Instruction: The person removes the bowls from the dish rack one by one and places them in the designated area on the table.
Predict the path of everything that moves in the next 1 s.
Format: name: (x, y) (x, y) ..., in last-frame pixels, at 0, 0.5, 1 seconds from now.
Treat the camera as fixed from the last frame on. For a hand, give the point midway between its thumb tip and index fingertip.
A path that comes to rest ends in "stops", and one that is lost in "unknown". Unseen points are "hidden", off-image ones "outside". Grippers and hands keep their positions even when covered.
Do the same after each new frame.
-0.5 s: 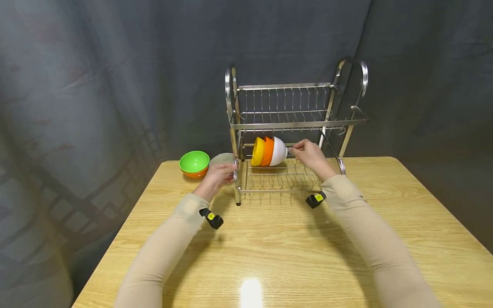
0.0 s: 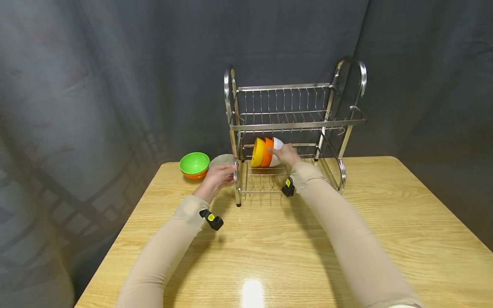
right hand: (278, 153) (279, 152) (290, 148)

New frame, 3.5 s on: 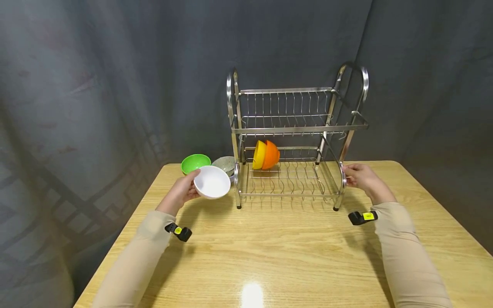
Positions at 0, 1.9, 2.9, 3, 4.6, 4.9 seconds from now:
white bowl: (212, 182) (218, 197) stops
orange bowl: (271, 155) (271, 155) (271, 155) (276, 154) (280, 186) (270, 184)
left hand: (202, 175) (239, 172) (239, 173) (238, 173) (267, 178) (259, 176)
right hand: (347, 170) (343, 159) (277, 151) (281, 149) (299, 181) (342, 161)

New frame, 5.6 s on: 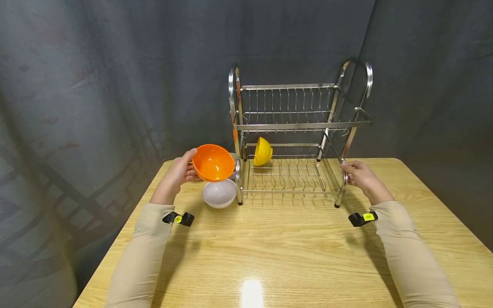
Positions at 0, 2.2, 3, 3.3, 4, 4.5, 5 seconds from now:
orange bowl: (213, 163) (220, 190) stops
yellow bowl: (263, 151) (263, 151) (261, 152) (261, 151) (280, 157) (284, 177) (278, 181)
left hand: (201, 156) (240, 168) (240, 169) (241, 169) (240, 169) (243, 160) (266, 173)
right hand: (347, 167) (332, 157) (262, 150) (266, 150) (299, 154) (303, 173) (298, 176)

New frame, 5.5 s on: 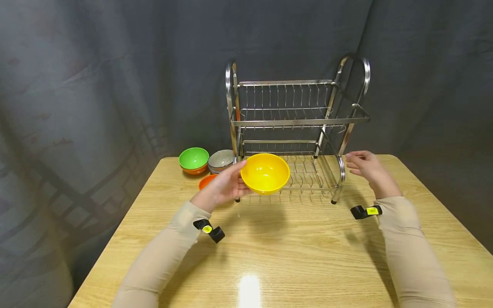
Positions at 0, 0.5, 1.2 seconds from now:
yellow bowl: (265, 174) (201, 156) (181, 184)
left hand: (253, 166) (190, 148) (167, 178)
right hand: (354, 154) (345, 163) (344, 163)

